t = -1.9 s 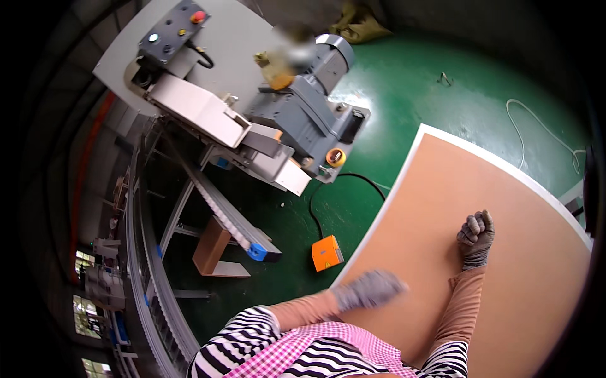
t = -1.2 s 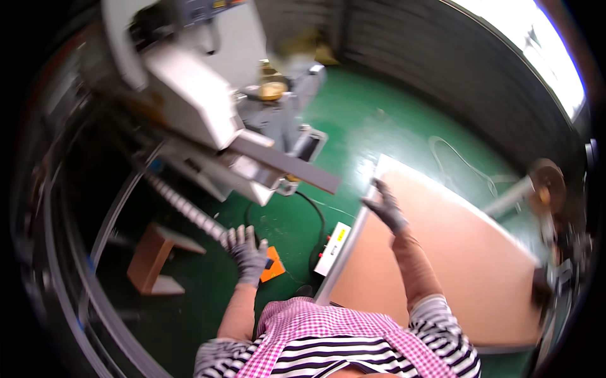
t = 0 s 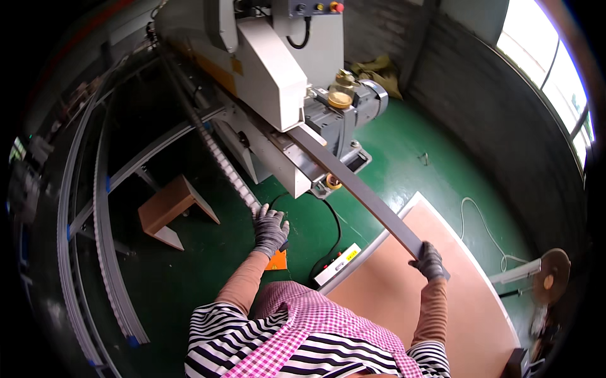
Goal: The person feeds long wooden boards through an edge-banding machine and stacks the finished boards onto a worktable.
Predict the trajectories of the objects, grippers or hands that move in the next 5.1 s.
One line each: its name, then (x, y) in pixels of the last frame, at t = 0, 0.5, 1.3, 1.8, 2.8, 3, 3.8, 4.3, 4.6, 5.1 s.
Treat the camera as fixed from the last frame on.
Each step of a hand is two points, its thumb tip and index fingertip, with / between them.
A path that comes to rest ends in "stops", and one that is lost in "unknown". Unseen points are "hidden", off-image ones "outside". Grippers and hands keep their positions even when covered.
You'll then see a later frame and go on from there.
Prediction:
long dark gray board: (355, 186) (360, 191) (379, 208) (396, 229) (440, 278) (449, 287) (460, 332) (445, 359) (421, 364) (416, 358)
left hand: (286, 223)/(280, 214) (284, 221)/(280, 214) (288, 222)/(283, 216) (282, 222)/(277, 215) (272, 209)/(268, 191) (301, 207)/(305, 188) (366, 241)/(376, 227) (402, 335)/(422, 319) (345, 305)/(366, 284) (304, 278)/(319, 246)
right hand: (409, 263)/(423, 245) (433, 293)/(449, 275) (385, 235)/(397, 217) (412, 270)/(425, 251) (421, 284)/(427, 267) (430, 292)/(435, 276) (459, 340)/(459, 333) (435, 363)/(445, 363) (416, 343)/(427, 344) (409, 345)/(414, 350)

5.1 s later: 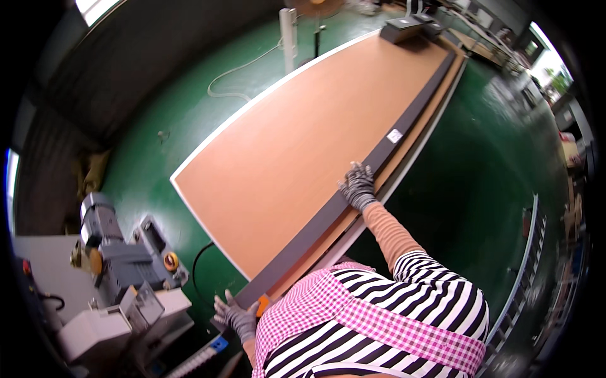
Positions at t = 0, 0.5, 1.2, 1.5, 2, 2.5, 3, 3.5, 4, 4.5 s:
long dark gray board: (354, 184) (364, 174) (368, 167) (362, 181) (352, 188) (354, 179) (362, 163) (351, 165) (341, 168) (351, 162)
left hand: (260, 306)/(226, 293) (257, 295)/(232, 288) (284, 280)/(265, 262) (285, 275)/(267, 259) (288, 269)/(268, 255) (281, 277)/(263, 265) (269, 276)/(248, 261) (274, 266)/(256, 253) (273, 258)/(253, 244) (272, 265)/(247, 261)
right hand: (340, 183)/(349, 174) (350, 173)/(357, 165) (344, 179)/(351, 171) (351, 174)/(357, 169) unknown

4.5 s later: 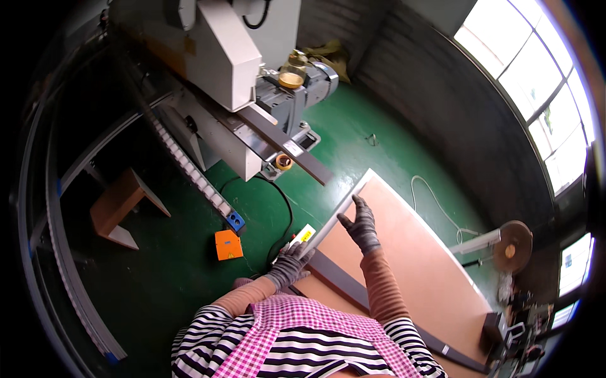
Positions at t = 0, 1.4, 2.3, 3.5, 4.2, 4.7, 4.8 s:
long dark gray board: (282, 144) (406, 212) (405, 241) (433, 248) (450, 274) (449, 278) (452, 286)
left hand: (308, 274)/(310, 250) (291, 206)/(300, 176) (326, 205)/(336, 186) (303, 185)/(315, 169) (342, 220)/(363, 201) (291, 176)/(303, 157) (300, 187)/(309, 171)
right hand: (339, 217)/(356, 196) (385, 251)/(394, 234) (391, 251)/(377, 248) (431, 286)/(425, 278) (405, 248)/(396, 243) (427, 277)/(420, 272) (428, 285)/(422, 279)

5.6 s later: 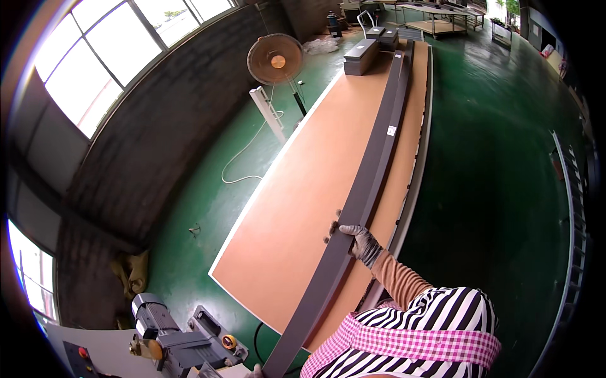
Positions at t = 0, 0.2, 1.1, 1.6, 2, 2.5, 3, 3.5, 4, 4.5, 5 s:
long dark gray board: (352, 213) (363, 205) (370, 189) (363, 208) (365, 214) (363, 203) (358, 211) (368, 209) (374, 209) (371, 210) (368, 208)
left hand: (279, 372)/(260, 360) outside/(255, 375) (329, 308)/(305, 290) (324, 317)/(303, 306) (328, 310)/(308, 301) (331, 297)/(310, 288) (330, 301)/(308, 291) (333, 302)/(311, 292) (336, 299)/(316, 288) stops
right hand: (342, 227)/(340, 213) (353, 217)/(351, 204) (369, 197)/(374, 181) (357, 213)/(353, 211) (370, 209)/(361, 208) (373, 199)/(357, 197) (370, 201)/(356, 198) (358, 198)/(359, 199) (368, 196)/(366, 194) (366, 200)/(364, 199) (363, 208)/(358, 203)

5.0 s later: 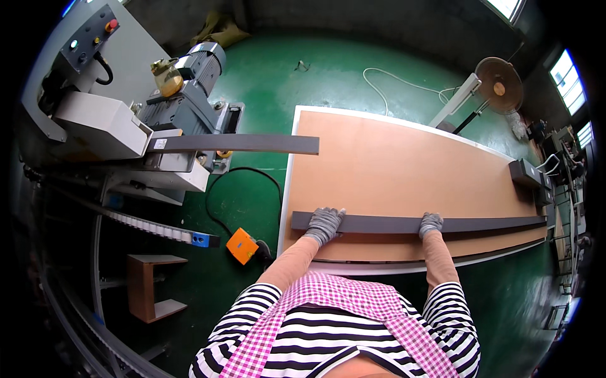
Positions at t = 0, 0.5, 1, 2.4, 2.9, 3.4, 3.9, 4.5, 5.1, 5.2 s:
long dark gray board: (232, 143) (232, 143) (330, 148) (365, 144) (390, 151) (400, 152) (441, 179) (477, 224) (482, 238) (480, 237)
left hand: (341, 233)/(342, 210) (316, 236)/(319, 208) (274, 241)/(259, 214) (241, 156)/(236, 138) (273, 161)/(278, 127) (208, 158)/(207, 134) (276, 169)/(272, 151) (260, 208)/(269, 184) (313, 225)/(315, 201) (334, 224)/(336, 200)
right hand: (424, 221)/(426, 214) (346, 169)/(332, 171) (336, 137)/(326, 139) (388, 151)/(382, 150) (350, 142)/(340, 142) (408, 149)/(395, 148) (395, 162)/(389, 158) (444, 207)/(437, 202) (443, 212)/(437, 211) (437, 211)/(432, 211)

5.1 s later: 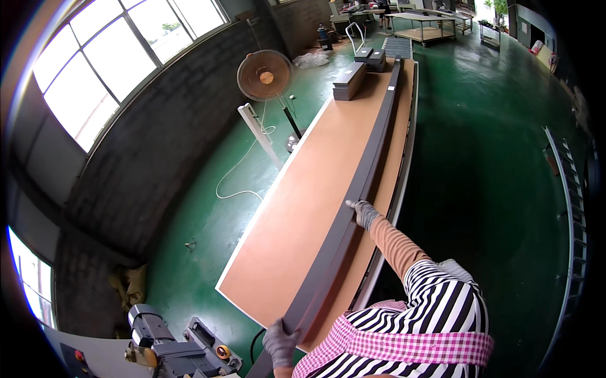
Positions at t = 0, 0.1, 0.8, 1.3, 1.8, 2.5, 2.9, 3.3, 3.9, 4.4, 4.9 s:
long dark gray board: (351, 204) (348, 206) (348, 229) (343, 245) (345, 239) (349, 236) (362, 199) (351, 211) (347, 235) stops
left hand: (302, 331)/(283, 320) (309, 313)/(290, 304) (317, 327)/(299, 318) (316, 330)/(300, 324) (305, 322)/(302, 317) (303, 324)/(303, 318) (315, 332)/(298, 325) (312, 331)/(299, 325) (306, 320)/(304, 315) (305, 319)/(303, 314) (316, 324)/(301, 317)
right hand: (347, 198)/(346, 201) (342, 205)/(343, 207) (349, 258)/(338, 241) (350, 257)/(330, 254) (352, 250)/(336, 248) (340, 250)/(341, 250) (335, 260)/(329, 257) (331, 258)/(328, 257) (340, 247)/(336, 245) stops

